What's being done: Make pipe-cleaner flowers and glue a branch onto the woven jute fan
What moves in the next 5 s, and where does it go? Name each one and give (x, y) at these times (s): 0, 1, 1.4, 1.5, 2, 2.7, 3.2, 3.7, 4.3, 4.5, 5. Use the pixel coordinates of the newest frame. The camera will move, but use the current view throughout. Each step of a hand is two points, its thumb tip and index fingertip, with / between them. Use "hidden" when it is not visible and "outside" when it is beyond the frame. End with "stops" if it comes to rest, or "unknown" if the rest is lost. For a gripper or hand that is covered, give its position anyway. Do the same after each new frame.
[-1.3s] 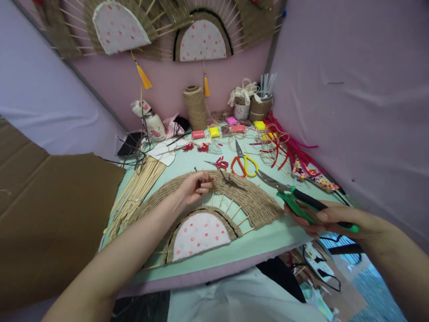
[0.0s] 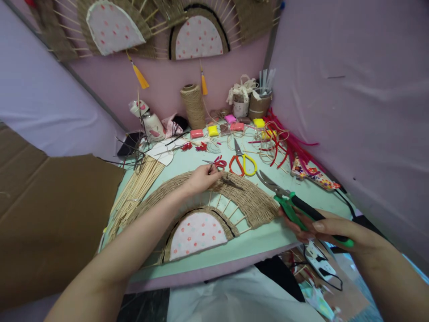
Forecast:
green-handled pruning shears: (295, 206) (294, 206) (292, 205) (292, 206) (293, 205) (243, 140) (232, 145) stops
thin brown twig: (212, 168) (226, 183) (221, 172) hidden hidden hidden hidden hidden (194, 174) (180, 172) (189, 198)
left hand: (223, 175)/(216, 177) (226, 188)/(228, 186) (221, 172)/(226, 173) (226, 177)/(230, 179) (204, 162)/(205, 162) (194, 180)/(197, 181) (204, 180)/(206, 181) (207, 181)/(208, 182) (197, 176)/(199, 175) (191, 175)/(191, 175) (185, 186)/(194, 185)
right hand: (316, 224)/(284, 214) (313, 224)/(284, 215) (312, 225)/(284, 218) (312, 226)/(285, 219) (311, 223)/(283, 213) (239, 153)/(246, 132) (226, 155)/(234, 137) (233, 155)/(235, 144) (237, 171)/(234, 167) (238, 174)/(234, 171) (232, 181)/(228, 180)

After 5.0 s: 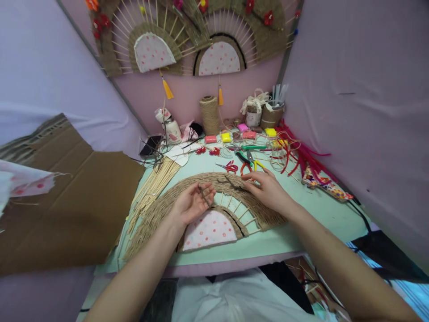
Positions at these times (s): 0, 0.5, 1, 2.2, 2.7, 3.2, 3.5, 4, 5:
forked brown branch: (235, 185) (223, 182) (226, 182) (231, 184) (232, 185) (233, 185) (236, 187) stops
thin brown twig: (203, 194) (201, 201) (193, 192) (216, 180) (218, 181) (217, 180) (190, 174) (198, 217) (209, 216)
left hand: (201, 183)/(209, 183) (199, 190)/(204, 189) (203, 190)/(205, 190) (215, 183)/(216, 184) (217, 184)/(217, 184) (215, 182)/(215, 182) (202, 178)/(202, 179) (191, 204)/(201, 198) (199, 203)/(213, 203)
right hand: (244, 182)/(240, 181) (224, 178)/(224, 183) (229, 177)/(229, 178) (234, 189)/(230, 184) (233, 189)/(229, 185) (234, 190)/(231, 183) (247, 189)/(244, 179) (265, 198)/(260, 190) (245, 221)/(247, 226)

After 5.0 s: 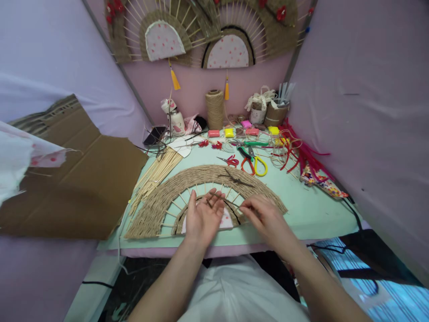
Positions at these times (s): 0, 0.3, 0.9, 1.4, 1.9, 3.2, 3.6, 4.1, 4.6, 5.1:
thin brown twig: (208, 202) (239, 239) (245, 213) (242, 205) (234, 206) (257, 238) (256, 273) (249, 282) (250, 284) (249, 285)
short brown twig: hidden hidden hidden hidden hidden (241, 209) (234, 163) (228, 169) (226, 166) (224, 166)
left hand: (199, 189)/(213, 191) (237, 217)/(240, 229) (243, 204)/(237, 210) (247, 200)/(241, 206) (222, 189)/(240, 193) (236, 207)/(243, 205) (258, 235)/(260, 231) (261, 250)/(262, 244) (263, 253)/(265, 248) (263, 254)/(264, 249)
right hand: (242, 208)/(244, 213) (257, 223)/(261, 231) (260, 213)/(258, 216) (252, 213)/(250, 214) (244, 214)/(242, 215) (245, 205)/(242, 207) (238, 164)/(236, 164) (228, 167)/(229, 168) (226, 166)/(226, 166) (226, 164)/(225, 164)

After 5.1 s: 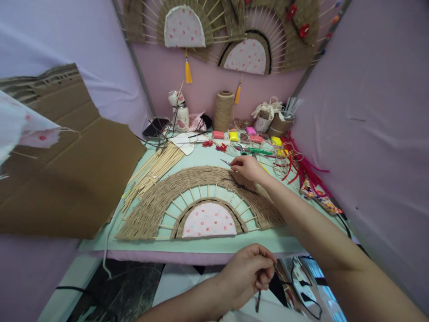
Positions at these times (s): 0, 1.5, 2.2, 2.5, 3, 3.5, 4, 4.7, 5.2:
thin brown twig: (258, 300) (217, 170) (225, 176) (222, 175) (228, 178) (227, 171) (226, 210) (226, 211) (222, 175)
short brown twig: (230, 169) (235, 168) (257, 177) (258, 178) (259, 178) (259, 178) hidden hidden (242, 196)
left hand: (274, 267)/(273, 260) (210, 164)/(207, 164) (217, 174)/(218, 173) (216, 174)/(219, 173) (223, 175)/(226, 177) (222, 171)/(226, 170) (225, 199)/(232, 199) (221, 202)/(230, 198) (215, 166)/(211, 169)
right hand: (233, 168)/(231, 167) (241, 170)/(238, 171) (261, 177)/(258, 178) (262, 177)/(260, 179) (263, 179)/(260, 180) (263, 178)/(261, 180) (232, 208)/(228, 205) (237, 193)/(234, 189) (244, 198)/(241, 195)

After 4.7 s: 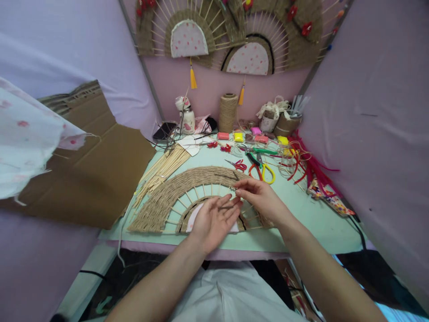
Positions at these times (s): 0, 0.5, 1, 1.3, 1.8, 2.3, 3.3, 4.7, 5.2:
thin brown twig: (227, 207) (223, 173) (229, 174) (228, 175) stops
short brown twig: hidden (243, 193) (246, 195) (245, 195) (247, 198) (245, 198) (245, 199) (244, 215) (238, 186)
left hand: (222, 198)/(231, 195) (217, 165)/(213, 168) (224, 168)/(223, 167) (220, 169)/(221, 168) (217, 159)/(220, 159) (221, 170)/(222, 172) (221, 170)/(223, 172) (232, 218)/(233, 216) (224, 214)/(227, 212)
right hand: (237, 191)/(234, 187) (245, 196)/(243, 193) (249, 196)/(246, 195) (248, 196)/(245, 195) (249, 199)/(246, 198) (248, 201)/(244, 200) (248, 202)/(245, 201) (252, 218)/(249, 221) (243, 186)/(241, 187)

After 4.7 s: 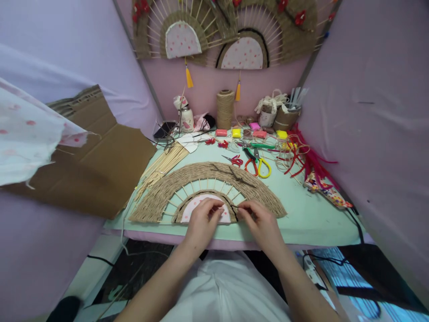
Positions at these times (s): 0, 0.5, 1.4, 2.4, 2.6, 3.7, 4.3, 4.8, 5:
short brown twig: (234, 207) (230, 179) (243, 179) (276, 196) (274, 198) (242, 163) (238, 168) (231, 167) (231, 168)
left hand: (222, 209)/(224, 207) (215, 205)/(218, 204) (207, 171)/(211, 172) (216, 173)/(218, 175) (219, 173)/(220, 175) (236, 165)/(243, 161) (209, 173)/(209, 164) (189, 187)/(190, 182) (187, 188)/(188, 183)
right hand: (241, 209)/(239, 213) (235, 180)/(233, 181) (243, 181)/(244, 176) (275, 197)/(273, 195) (274, 199)/(273, 197) (242, 168)/(241, 164) (239, 167)/(239, 168) (234, 166)/(234, 167) (234, 166)/(233, 168)

